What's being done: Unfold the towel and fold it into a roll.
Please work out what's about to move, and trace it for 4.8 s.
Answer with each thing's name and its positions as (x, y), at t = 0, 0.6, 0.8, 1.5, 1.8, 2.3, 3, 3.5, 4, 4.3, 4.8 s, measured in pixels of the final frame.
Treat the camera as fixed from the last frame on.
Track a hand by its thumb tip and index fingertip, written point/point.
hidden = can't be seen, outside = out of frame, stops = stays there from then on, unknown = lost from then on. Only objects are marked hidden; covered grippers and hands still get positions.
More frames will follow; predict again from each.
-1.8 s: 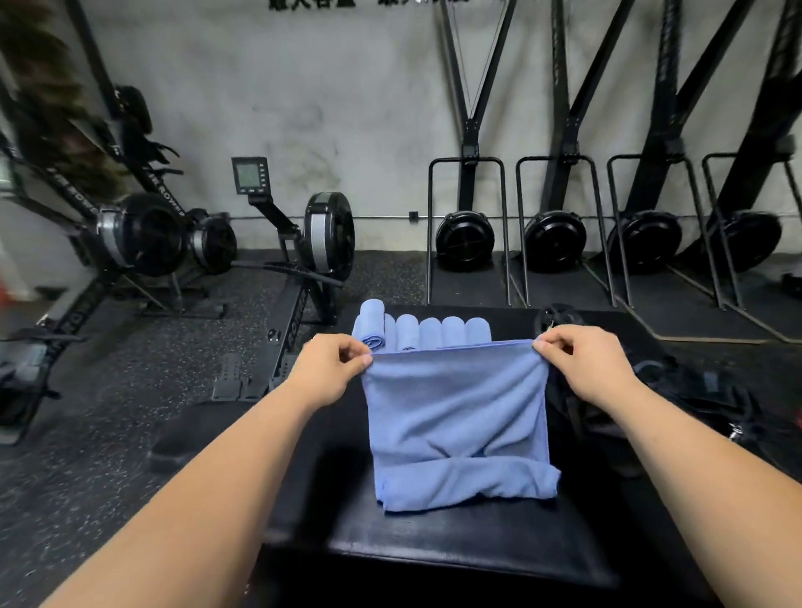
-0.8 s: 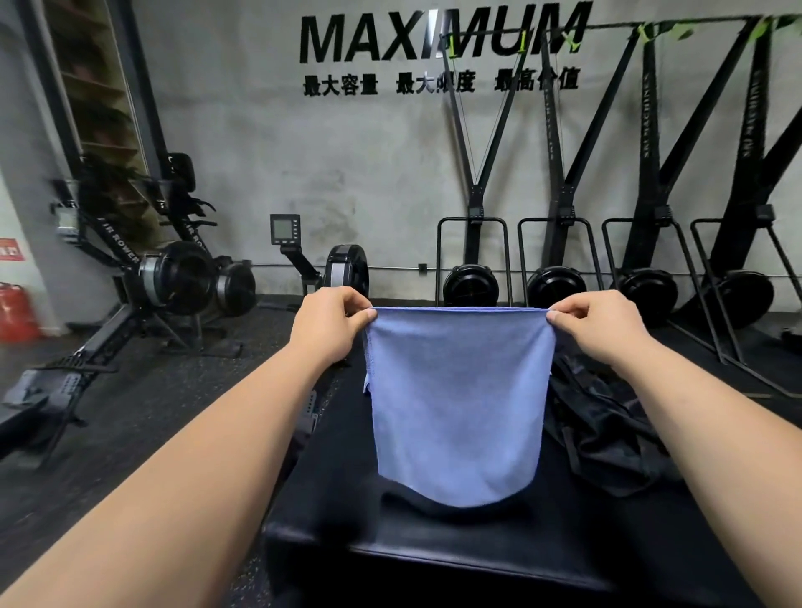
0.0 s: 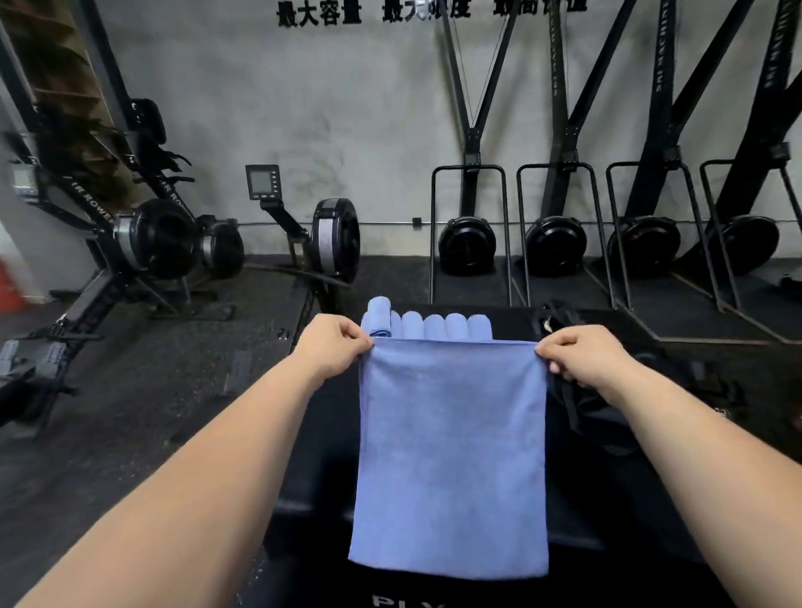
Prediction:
blue towel: (452, 454) (451, 450) (452, 452) (448, 449) (448, 449) (448, 449) (449, 440) (444, 439) (444, 439) (452, 460) (454, 451)
left hand: (367, 345)/(366, 351) (406, 382)/(381, 365) (424, 423)/(407, 398) (432, 479)/(423, 437) (410, 486)/(407, 445) (399, 545)/(399, 494) (385, 490)/(378, 490) (372, 470)/(370, 464) (358, 489)/(357, 485) (361, 494)/(362, 494) (366, 427)/(365, 418)
right hand: (542, 352)/(540, 359) (496, 388)/(505, 371) (472, 417)/(487, 397) (462, 466)/(466, 433) (493, 479)/(494, 450) (489, 549)/(486, 497) (505, 497)/(513, 492) (523, 508)/(524, 496) (536, 497)/(534, 482) (555, 497)/(562, 485) (540, 433)/(530, 430)

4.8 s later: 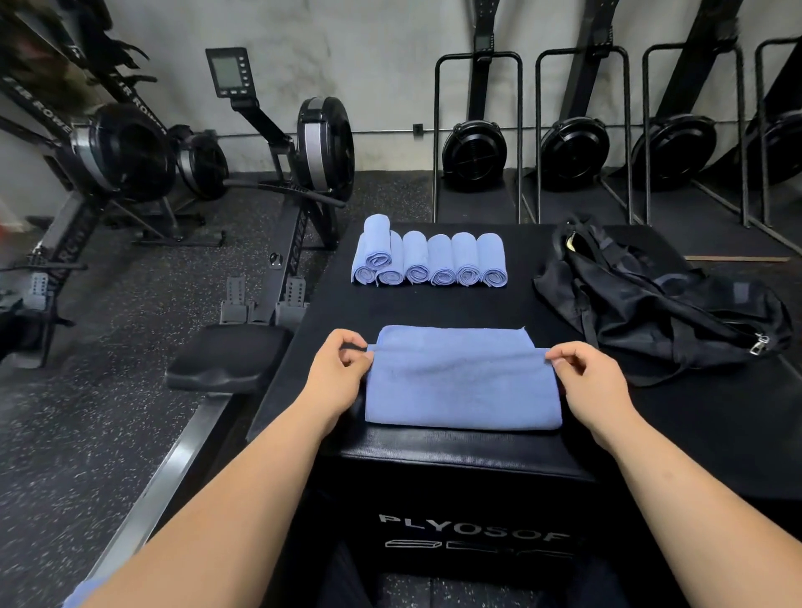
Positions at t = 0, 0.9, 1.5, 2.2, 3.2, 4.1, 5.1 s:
blue towel: (461, 380) (461, 372) (458, 369) (457, 371) (474, 370) (459, 371) (462, 375)
left hand: (365, 360)/(363, 351) (392, 359)/(385, 329) (442, 356)/(429, 328) (426, 371)/(405, 338) (414, 375)/(402, 348) (433, 402)/(432, 365) (425, 421)/(421, 414)
right hand: (559, 363)/(548, 361) (537, 359)/(528, 331) (472, 358)/(480, 336) (483, 366)/(488, 337) (453, 375)/(453, 347) (449, 384)/(457, 350) (502, 444)/(501, 421)

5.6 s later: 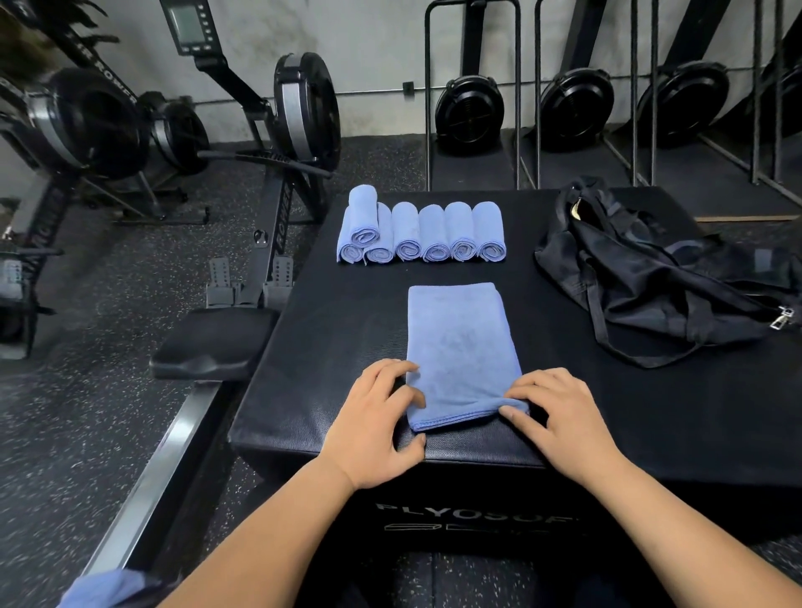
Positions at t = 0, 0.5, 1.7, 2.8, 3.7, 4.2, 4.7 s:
left hand: (422, 437)/(420, 409) (419, 404)/(412, 402) (413, 396)/(414, 394) (411, 391)/(404, 398) (409, 391)/(408, 370) (407, 391)/(401, 402) (406, 390)/(411, 382)
right hand: (506, 407)/(505, 402) (496, 430)/(510, 410) (512, 411)/(514, 397) (514, 391)/(528, 402) (513, 401)/(514, 379) (515, 397)/(529, 408) (518, 396)/(519, 389)

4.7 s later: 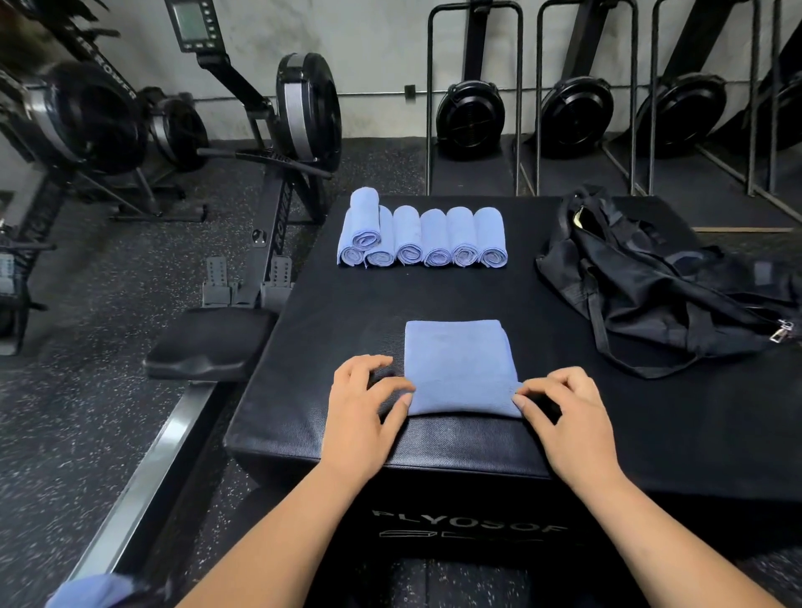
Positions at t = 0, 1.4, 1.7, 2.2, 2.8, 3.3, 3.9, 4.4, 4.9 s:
blue towel: (460, 371) (463, 382) (462, 379) (456, 377) (433, 373) (412, 331) (393, 244) (395, 206) (388, 212)
left hand: (406, 397)/(411, 389) (410, 395)/(410, 378) (415, 395)/(406, 377) (414, 354)/(396, 349) (446, 380)/(411, 327) (421, 334)/(376, 285) (368, 310)/(335, 268) (369, 324)/(332, 284) (370, 319)/(340, 285)
right hand: (519, 405)/(521, 398) (527, 396)/(514, 380) (514, 395)/(516, 383) (505, 366)/(487, 365) (457, 380)/(456, 372) (429, 362)/(436, 313) (407, 265)/(407, 239) (403, 208)/(409, 194) (398, 215)/(407, 212)

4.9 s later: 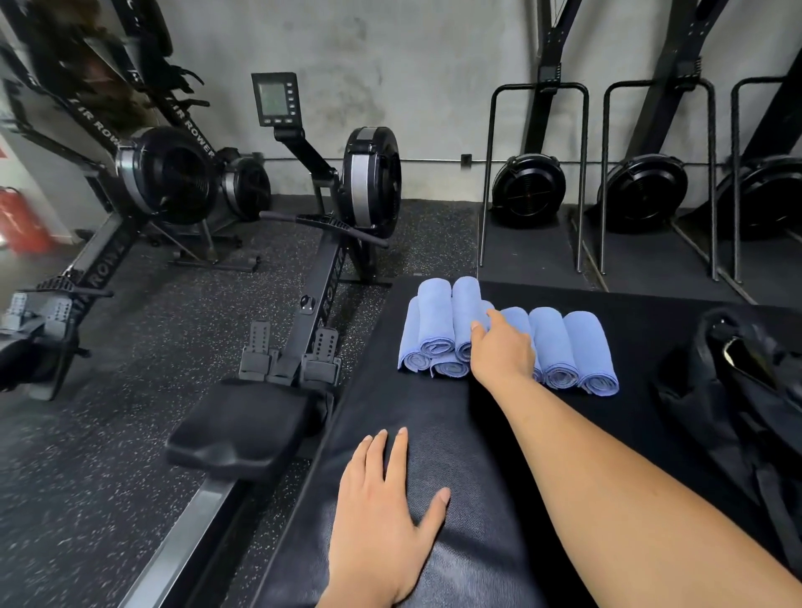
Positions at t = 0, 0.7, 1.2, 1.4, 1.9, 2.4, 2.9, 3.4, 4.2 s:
left hand: (448, 481)/(407, 417) (447, 494)/(407, 428) (391, 590)/(352, 509) outside/(292, 565) outside outside outside outside outside
right hand: (480, 322)/(488, 316) (471, 352)/(484, 328) (410, 470)/(418, 410) (340, 545)/(345, 467) outside outside outside outside outside

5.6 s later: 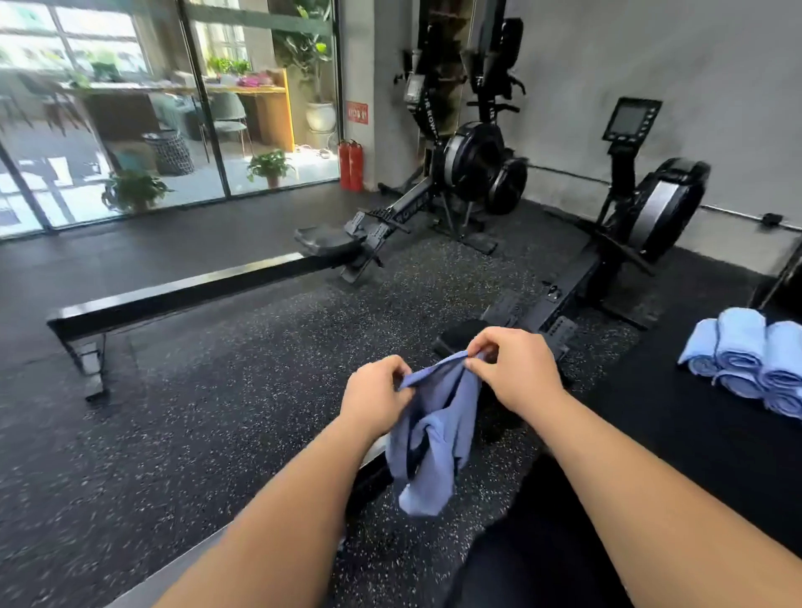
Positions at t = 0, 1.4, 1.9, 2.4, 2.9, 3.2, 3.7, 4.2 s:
blue towel with printed logo: (435, 429) outside outside outside outside (801, 602) outside outside
left hand: (411, 392)/(406, 386) outside outside/(793, 540) outside outside/(785, 496) outside/(770, 452) (767, 493)/(778, 446) outside
right hand: (469, 364)/(473, 358) outside outside outside outside outside outside outside

